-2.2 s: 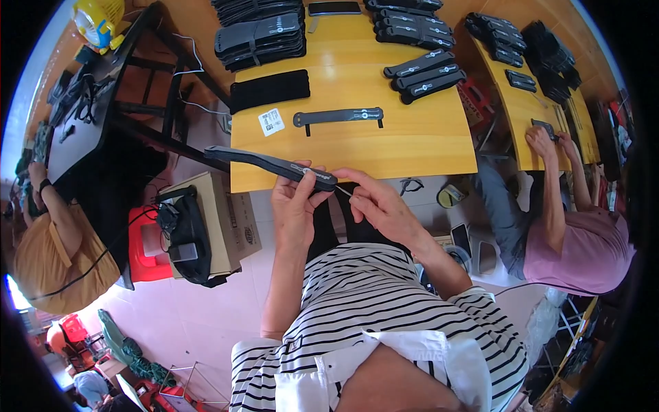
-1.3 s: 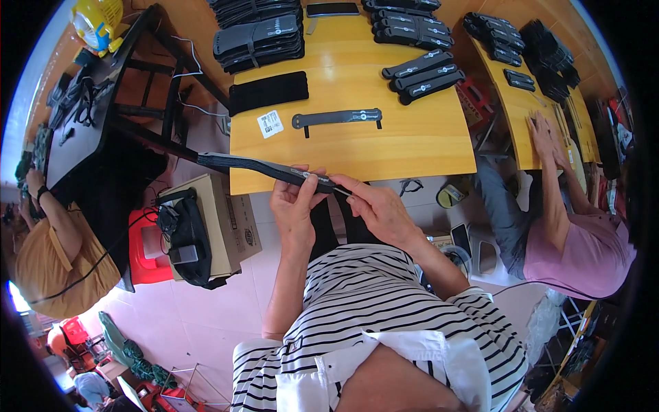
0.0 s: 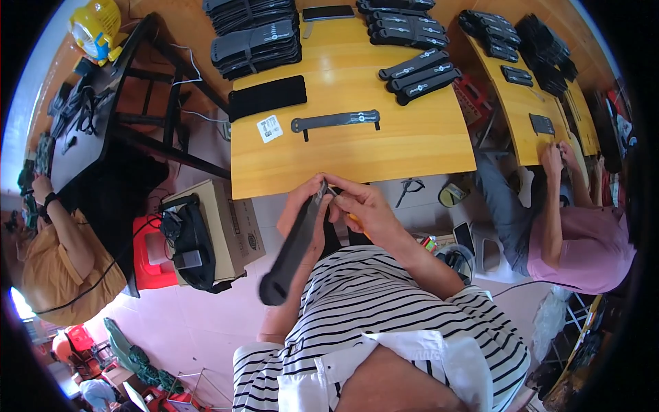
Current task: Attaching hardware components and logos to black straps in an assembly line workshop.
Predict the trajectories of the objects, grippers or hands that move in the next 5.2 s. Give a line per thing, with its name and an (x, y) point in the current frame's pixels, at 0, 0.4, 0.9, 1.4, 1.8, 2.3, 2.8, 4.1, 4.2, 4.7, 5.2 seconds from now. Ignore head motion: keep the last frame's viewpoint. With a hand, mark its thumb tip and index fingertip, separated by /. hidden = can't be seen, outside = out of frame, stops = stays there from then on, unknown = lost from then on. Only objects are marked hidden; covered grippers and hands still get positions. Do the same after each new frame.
stack of black logo straps: (297, 243) (256, 189) (261, 180) (285, 172) (289, 175) (297, 174) (303, 184) (367, 188) (364, 196) (261, 193) (254, 164)
single black logo strap: hidden hidden hidden hidden hidden hidden hidden hidden (407, 151) (521, 91) (484, 106)
orange-handled awl: (345, 208) (344, 197) (345, 201) (330, 207) (339, 208) (341, 207) (378, 193) (405, 182) (436, 160) (531, 108) (516, 132)
left hand: (326, 197)/(317, 186) (307, 185)/(298, 175) (304, 189)/(297, 178) (296, 190)/(307, 184) (310, 200)/(313, 182) (320, 203)/(319, 181) (339, 218)/(336, 194) (348, 215)/(358, 220) (345, 222)/(353, 229) (265, 220)/(278, 224) (266, 183)/(258, 181)
right hand: (338, 200)/(326, 178) (337, 195)/(325, 175) (341, 203)/(329, 184) (337, 212)/(317, 199) (336, 210)/(319, 199) (340, 208)/(324, 197) (358, 202)/(352, 194) (397, 154)/(405, 163) (430, 119)/(437, 131) (545, 85)/(542, 93) (510, 106)/(507, 114)

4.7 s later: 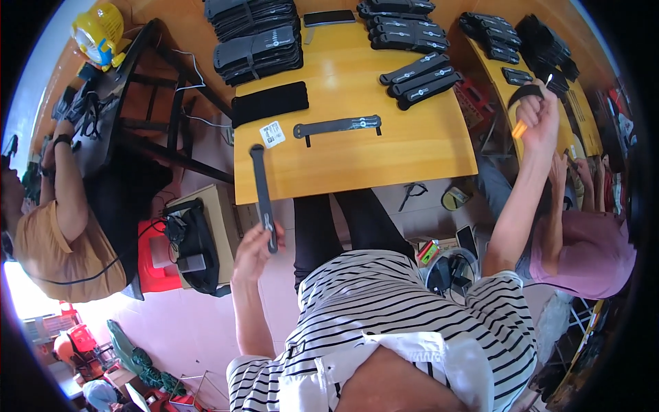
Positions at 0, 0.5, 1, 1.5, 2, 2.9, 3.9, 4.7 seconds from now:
stack of black logo straps: (264, 198) (257, 170) (256, 170) (250, 166) stops
single black logo strap: (521, 93) (484, 109) (460, 114) (341, 183) (345, 170) (338, 134) stops
orange-handled awl: (531, 109) (516, 134) (489, 131) (420, 186) (413, 180) (397, 127) stops
left hand: (267, 224)/(280, 228) (269, 188)/(261, 187) (269, 185)/(260, 185) (337, 165)/(352, 166) (311, 164)/(317, 160) (298, 139)/(297, 140) stops
right hand: (544, 85)/(541, 94) (509, 109)/(507, 117) (481, 122)/(480, 125) (396, 197)/(396, 186) (397, 169)/(395, 177) (382, 129)/(385, 134) stops

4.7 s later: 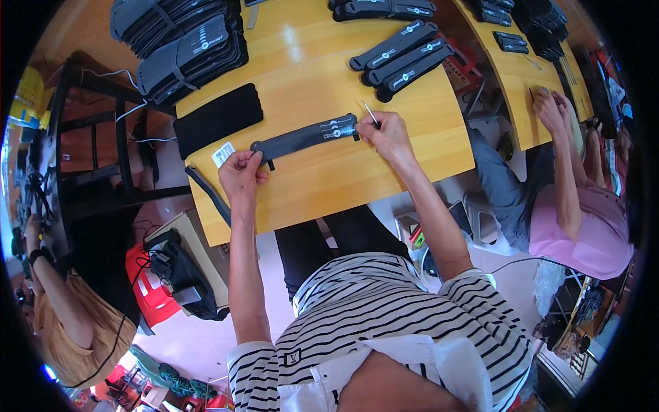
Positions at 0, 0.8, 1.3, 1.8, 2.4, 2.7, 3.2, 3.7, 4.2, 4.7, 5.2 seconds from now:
orange-handled awl: (375, 123) (375, 122) (374, 122) (374, 122) (368, 121) (368, 120) (365, 117) (372, 116) (373, 115) (343, 120) (371, 144)
left hand: (258, 152)/(256, 155) (257, 151)/(257, 154) (258, 151)/(256, 155) (258, 151)/(256, 155) (258, 149)/(256, 154) (259, 148)/(255, 152) (257, 146)/(253, 151) (296, 150)/(278, 136) (347, 163)/(319, 127) (342, 164)/(309, 129) (248, 194)/(219, 191)
right hand: (359, 125)/(363, 131) (358, 126)/(362, 130) (357, 126)/(361, 130) (357, 126)/(361, 129) (357, 123)/(362, 126) (358, 121)/(363, 123) (357, 120)/(361, 120) (360, 114)/(364, 117) (362, 112)/(364, 115) (339, 117)/(341, 114) (359, 144)/(360, 144)

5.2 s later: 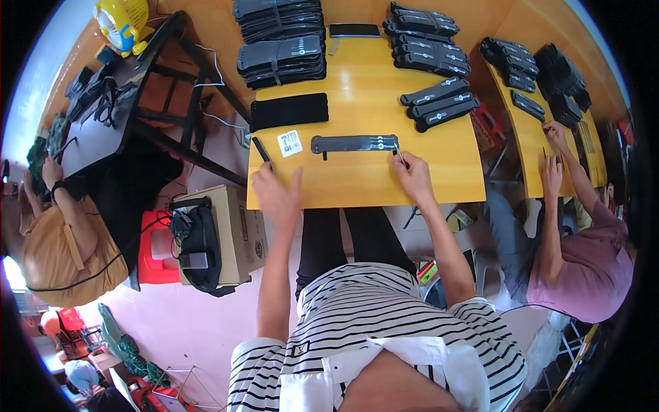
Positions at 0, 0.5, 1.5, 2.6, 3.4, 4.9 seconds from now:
stack of black logo straps: (268, 163) (277, 181) (294, 179) (334, 256) (281, 195) (306, 176)
orange-handled awl: (404, 163) (359, 215) (369, 219) (373, 229) (372, 213) (360, 220)
left hand: (298, 173)/(275, 163) (292, 190)/(292, 194) (328, 191)/(333, 187) (357, 213)/(350, 197) (335, 203)/(335, 191) (339, 201)/(343, 201)
right hand: (395, 160)/(395, 162) (344, 217)/(343, 208) (372, 221)/(357, 197) (366, 216)/(357, 194) (367, 215)/(357, 196) (365, 218)/(349, 202)

